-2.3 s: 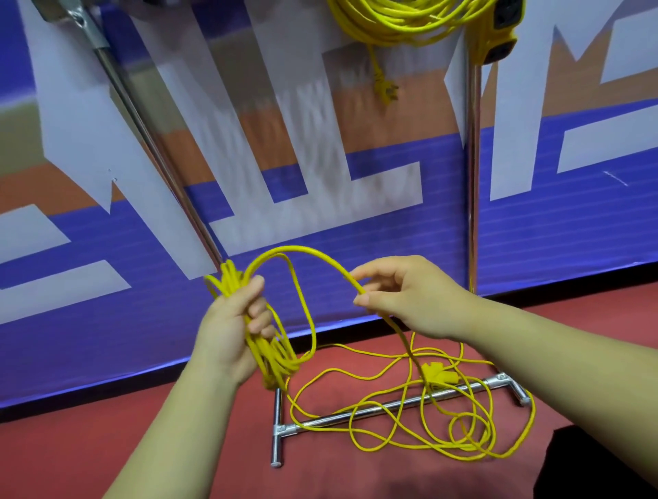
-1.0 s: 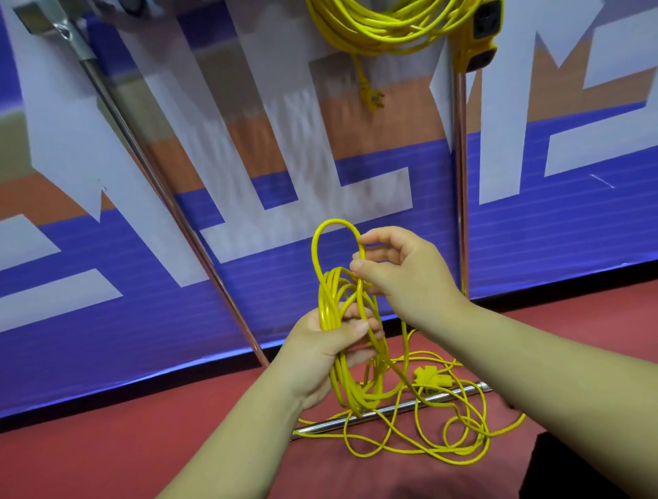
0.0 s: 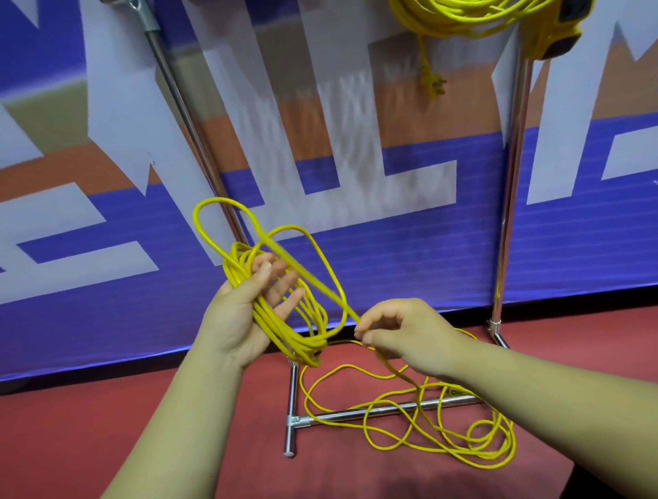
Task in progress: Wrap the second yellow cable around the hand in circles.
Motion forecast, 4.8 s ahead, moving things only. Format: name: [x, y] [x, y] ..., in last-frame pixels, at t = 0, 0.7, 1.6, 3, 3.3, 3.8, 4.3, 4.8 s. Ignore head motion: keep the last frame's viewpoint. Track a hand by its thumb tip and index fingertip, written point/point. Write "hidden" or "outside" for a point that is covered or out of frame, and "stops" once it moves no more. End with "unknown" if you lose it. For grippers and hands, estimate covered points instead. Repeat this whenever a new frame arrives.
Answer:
long yellow extension cable: [283, 319] [289, 332] [352, 353] [306, 344] [331, 353] [375, 368] [384, 381] [329, 337]
left hand: [274, 267]/[278, 258] [264, 258]/[275, 264] [375, 319]/[375, 313] [296, 279]/[307, 280] [332, 285]/[344, 293] [382, 295]/[396, 311] [406, 310]/[404, 326] [312, 259]/[316, 275]
right hand: [366, 338]/[360, 333] [406, 350]/[395, 341] [387, 304]/[388, 294] [391, 344]/[384, 345] [390, 308]/[382, 302] [399, 286]/[406, 277] [401, 294]/[410, 280] [412, 292]/[416, 285]

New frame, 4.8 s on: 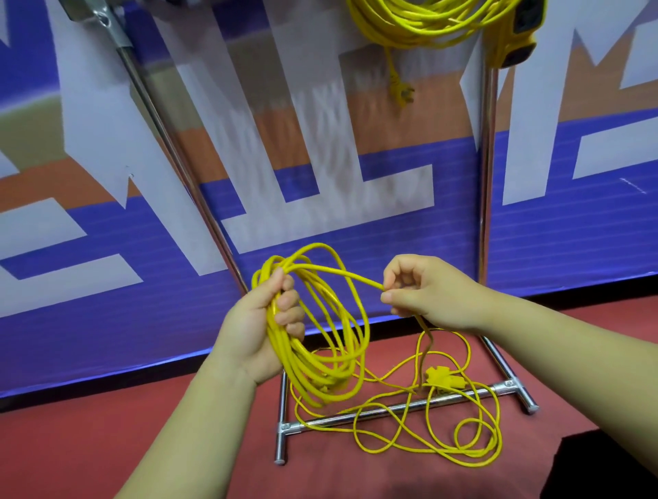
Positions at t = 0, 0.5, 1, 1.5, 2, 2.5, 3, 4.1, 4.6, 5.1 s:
long yellow extension cable: [303, 345] [281, 350] [356, 366] [394, 358] [346, 332] [278, 326] [224, 340] [358, 341] [324, 332] [254, 347]
left hand: [283, 268]/[288, 284] [277, 282]/[272, 290] [374, 323]/[373, 321] [411, 333]/[408, 323] [351, 279]/[349, 272] [266, 265]/[272, 259] [205, 282]/[213, 277] [369, 299]/[369, 291] [324, 278]/[327, 270] [249, 287]/[257, 283]
right hand: [385, 297]/[388, 289] [369, 317]/[369, 308] [368, 278]/[372, 262] [388, 262]/[393, 249] [390, 284]/[394, 256] [353, 358]/[349, 335] [324, 338]/[321, 327] [393, 266]/[396, 260] [349, 339]/[357, 322] [384, 301]/[376, 295]

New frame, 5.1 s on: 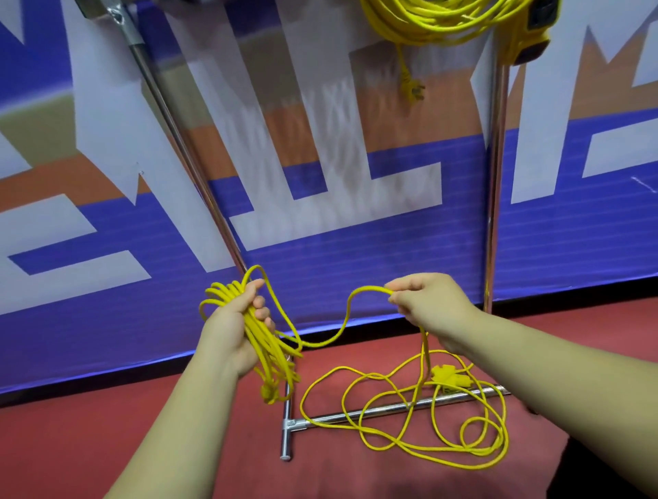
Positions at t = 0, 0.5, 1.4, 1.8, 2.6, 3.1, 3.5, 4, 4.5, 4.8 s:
long yellow extension cable: [264, 343] [275, 338] [312, 341] [332, 352] [369, 377] [364, 371] [333, 334] [301, 331] [264, 321] [268, 331]
left hand: [259, 283]/[267, 279] [267, 281]/[272, 279] [300, 285]/[308, 284] [323, 282]/[345, 301] [391, 330]/[393, 338] [371, 300]/[363, 321] [315, 265]/[306, 288] [267, 261]/[263, 282] [218, 262]/[222, 275] [259, 274]/[258, 283]
right hand: [393, 298]/[385, 292] [376, 337]/[366, 341] [387, 352]/[377, 356] [379, 308]/[368, 303] [390, 283]/[390, 275] [389, 269]/[388, 265] [402, 292]/[391, 290] [359, 329]/[361, 319] [370, 338]/[377, 339] [378, 323]/[378, 321]

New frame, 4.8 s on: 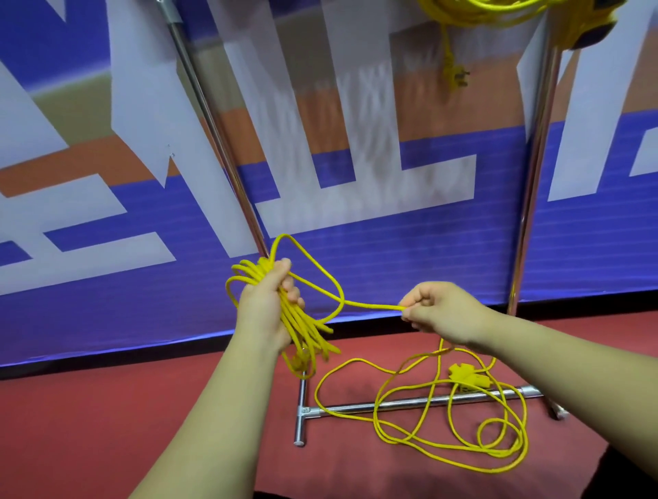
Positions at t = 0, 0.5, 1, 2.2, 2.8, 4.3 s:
long yellow extension cable: [295, 319] [369, 334] [367, 321] [307, 310] [319, 311] [361, 361]
left hand: [289, 261]/[287, 270] [386, 305]/[391, 299] [371, 272]/[374, 274] [278, 243]/[288, 250] [306, 254]/[313, 245] [377, 319]/[368, 321]
right hand: [406, 317]/[405, 315] [402, 295]/[402, 290] [425, 279]/[437, 271] [431, 342]/[424, 342] [408, 331]/[398, 331] [424, 329]/[426, 325]

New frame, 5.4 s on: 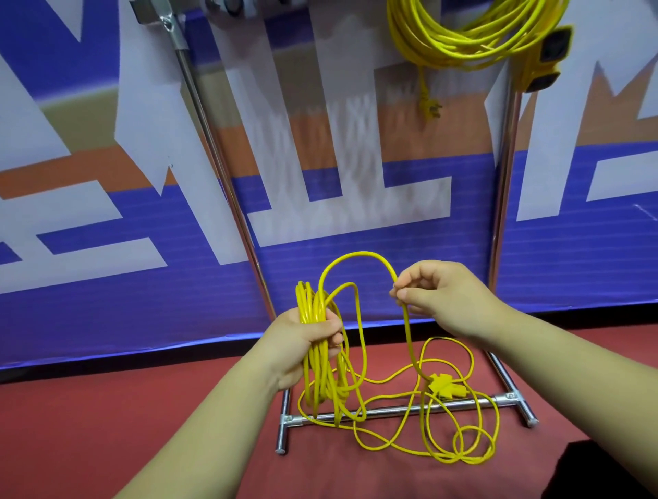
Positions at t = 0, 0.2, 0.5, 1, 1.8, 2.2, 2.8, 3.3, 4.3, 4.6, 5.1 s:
long yellow extension cable: [324, 355] [339, 352] [362, 340] [403, 340] [344, 299] [307, 301] [298, 330] [318, 345] [295, 311] [293, 320] [315, 333]
left hand: [341, 323]/[338, 319] [350, 308]/[345, 307] [385, 314]/[376, 304] [421, 327]/[415, 322] [348, 259]/[344, 262] [298, 248]/[297, 253] [293, 268]/[306, 277] [325, 282]/[323, 297] [258, 251]/[273, 263] [261, 263]/[274, 275] [296, 274]/[306, 286]
right hand: [399, 294]/[399, 290] [400, 283]/[407, 272] [407, 269]/[413, 254] [422, 246]/[429, 235] [398, 320]/[398, 307] [365, 338]/[368, 324] [373, 303]/[376, 295] [426, 255]/[429, 248] [405, 364]/[387, 355] [390, 360]/[374, 354] [400, 357]/[385, 351]

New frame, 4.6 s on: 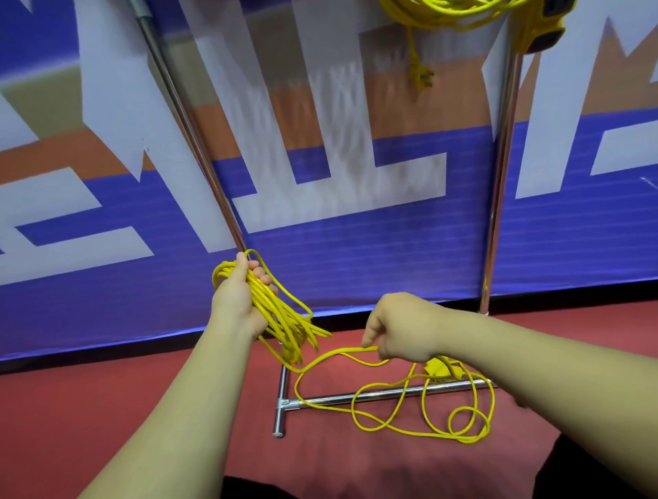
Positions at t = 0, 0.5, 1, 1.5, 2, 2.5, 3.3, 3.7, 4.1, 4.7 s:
long yellow extension cable: [278, 311] [300, 324] [304, 323] [316, 328] [352, 348] [377, 351] [360, 322] [322, 320] [344, 332] [375, 332]
left hand: [244, 252]/[257, 264] [281, 261]/[292, 274] [274, 259]/[285, 270] [304, 264]/[316, 275] [357, 282]/[365, 297] [384, 290]/[391, 298] [344, 262]/[328, 274] [322, 267]/[318, 274] [366, 303]/[364, 294] [398, 309]/[395, 302]
right hand: [379, 350]/[363, 344] [387, 347]/[372, 341] [409, 338]/[391, 341] [377, 315]/[374, 308] [390, 304]/[378, 299] [394, 289]/[407, 275] [417, 276]/[407, 260] [417, 264]/[408, 259] [397, 256]/[394, 250] [393, 244]/[391, 230]

